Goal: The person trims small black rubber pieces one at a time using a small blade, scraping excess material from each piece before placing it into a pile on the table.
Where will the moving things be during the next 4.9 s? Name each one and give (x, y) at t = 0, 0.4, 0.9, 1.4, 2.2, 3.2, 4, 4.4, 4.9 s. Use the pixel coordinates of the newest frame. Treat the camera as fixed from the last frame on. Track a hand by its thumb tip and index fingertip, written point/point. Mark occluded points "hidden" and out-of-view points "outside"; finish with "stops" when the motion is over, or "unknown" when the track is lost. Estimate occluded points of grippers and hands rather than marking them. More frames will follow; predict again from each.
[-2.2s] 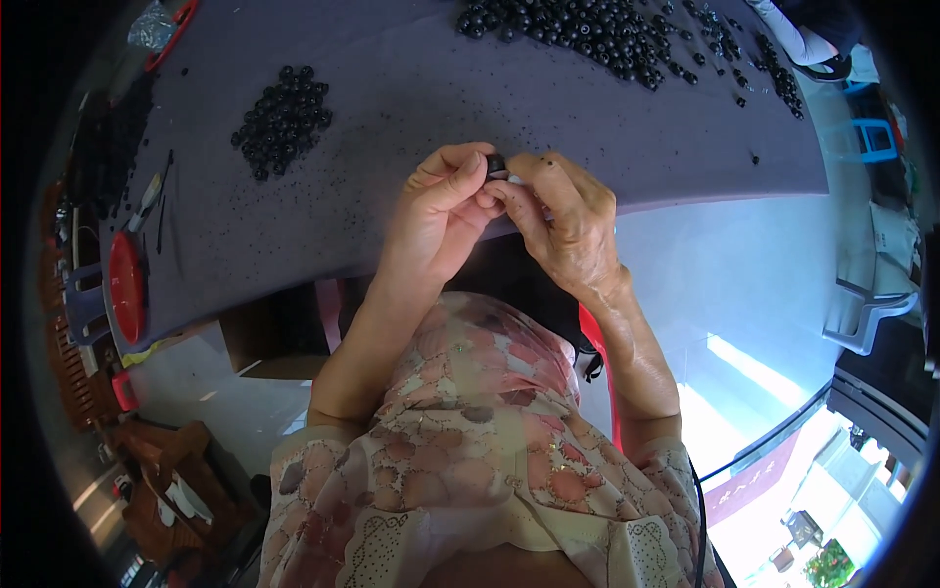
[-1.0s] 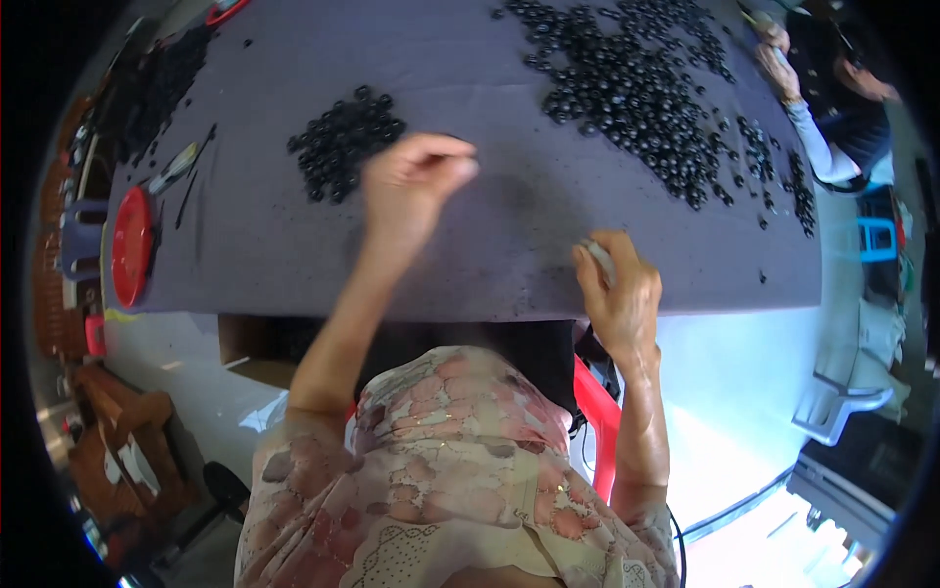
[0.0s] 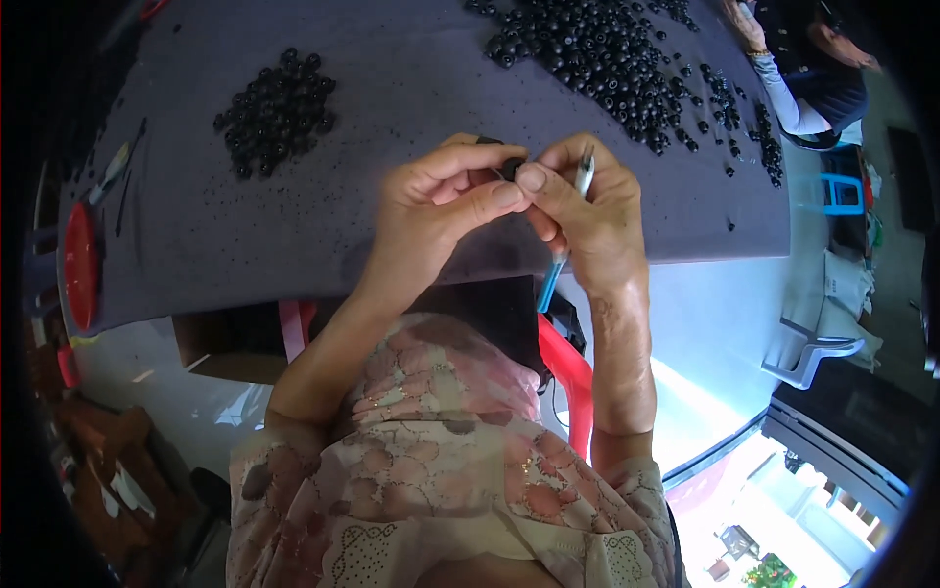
small knife with blue and white handle: (567, 225) (590, 293) (591, 271) (576, 246) (569, 261) (570, 262) (574, 253) (587, 235) (577, 246)
small black rubber piece: (513, 171) (557, 228) (553, 247) (544, 248) (534, 244) (534, 237) (537, 239) (533, 239) (538, 245)
left hand: (514, 200)/(523, 158) (552, 249)/(575, 207) (542, 256)/(554, 228) (537, 256)/(543, 212) (527, 249)/(532, 213) (521, 241)/(530, 212) (523, 243)/(529, 219) (515, 241)/(524, 219) (526, 249)/(529, 222)
right hand: (526, 172)/(537, 176) (563, 242)/(569, 241) (607, 239)/(591, 227) (588, 252)/(579, 239) (550, 262)/(556, 248) (547, 259)/(561, 244) (546, 260)/(563, 223) (583, 245)/(589, 212) (569, 253)/(566, 237)

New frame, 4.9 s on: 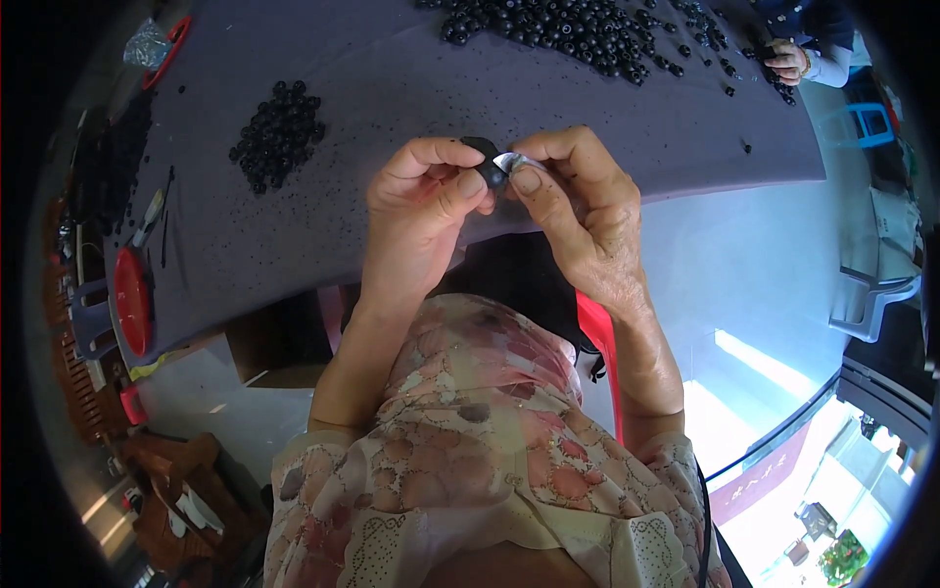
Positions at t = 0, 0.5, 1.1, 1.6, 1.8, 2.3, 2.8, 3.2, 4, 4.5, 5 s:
small knife with blue and white handle: (532, 166) (524, 171) (515, 176) (523, 164) (542, 152) (578, 156) (581, 177) (557, 180) (569, 178) (511, 138) (465, 42)
small black rubber piece: (491, 173) (491, 174) (477, 164) (479, 161) (479, 156) (531, 129) (532, 135) (518, 161) (527, 155) (300, 106) hidden
left hand: (478, 179)/(474, 153) (482, 181)/(471, 148) (473, 176)/(462, 142) (466, 168)/(463, 141) (460, 160)/(460, 141) (504, 116)/(513, 117) (504, 124)/(516, 122) (503, 164)/(507, 129) (503, 152)/(514, 140) (302, 117)/(300, 108) (272, 116)/(267, 108)

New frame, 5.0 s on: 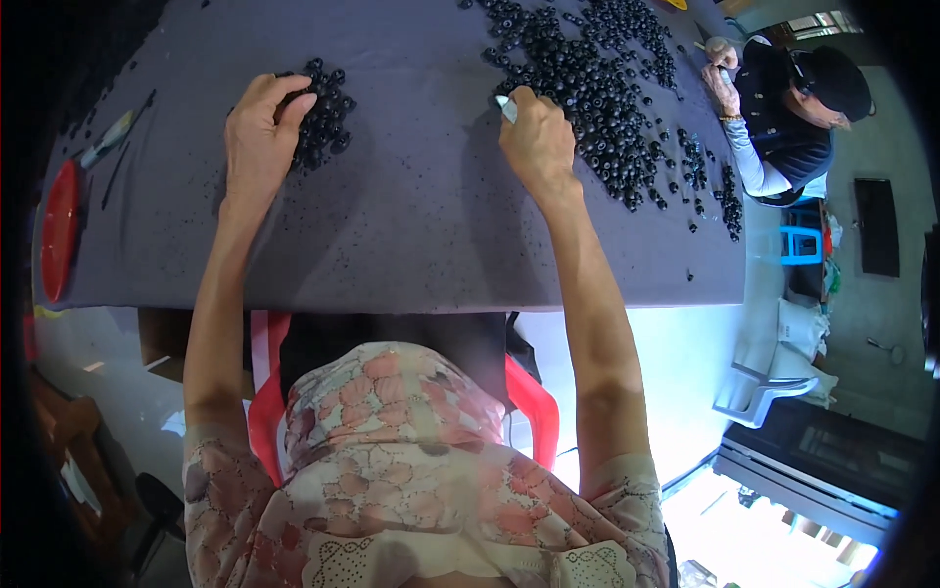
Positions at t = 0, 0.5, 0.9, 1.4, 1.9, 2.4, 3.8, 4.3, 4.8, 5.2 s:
small knife with blue and white handle: (510, 112) (537, 259) (556, 328) (574, 338) (573, 346) (561, 306) (543, 298) (545, 313) (560, 290) (554, 290)
small black rubber piece: hidden (486, 205) (542, 272) (545, 286) (532, 284) (537, 296) (521, 284) stops
left hand: (309, 96)/(307, 84) (461, 223)/(464, 181) (534, 292)/(554, 262) (537, 304)/(549, 268) (525, 294)/(543, 269) (523, 301)/(539, 275) (502, 279)/(525, 260) (505, 278)/(530, 267) stops
right hand: (514, 120)/(520, 107) (505, 198)/(492, 198) (562, 262)/(546, 278) (561, 293)/(545, 284) (551, 310)/(549, 289) (574, 295)/(568, 282) (530, 300)/(540, 288) (526, 304)/(548, 290) (533, 299)/(553, 275) (531, 298)/(548, 279)

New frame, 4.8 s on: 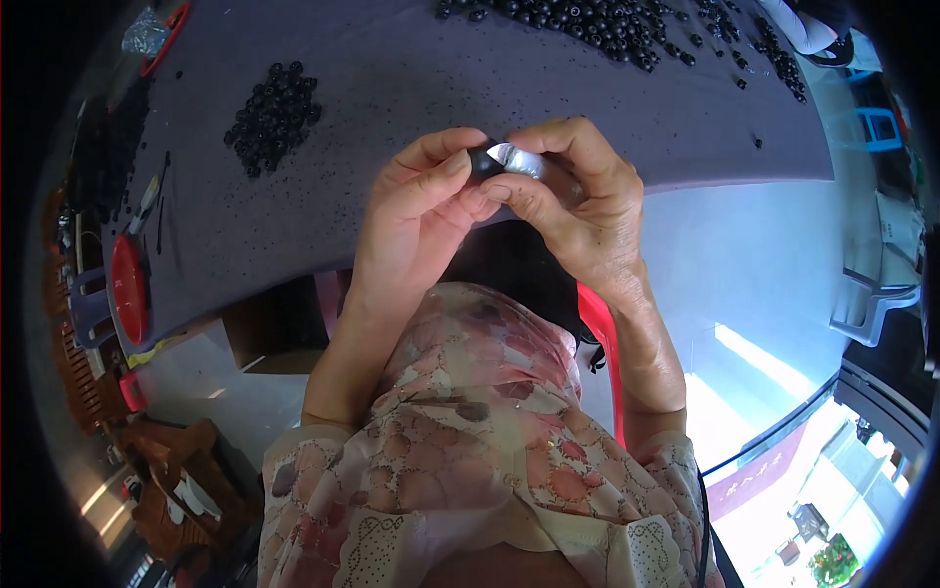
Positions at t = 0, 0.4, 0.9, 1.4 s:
small knife with blue and white handle: (532, 165) (525, 167) (551, 172) (515, 209)
right hand: (502, 185)/(515, 150) (499, 185)/(510, 156) (494, 192)/(508, 146) (497, 178)/(495, 164)

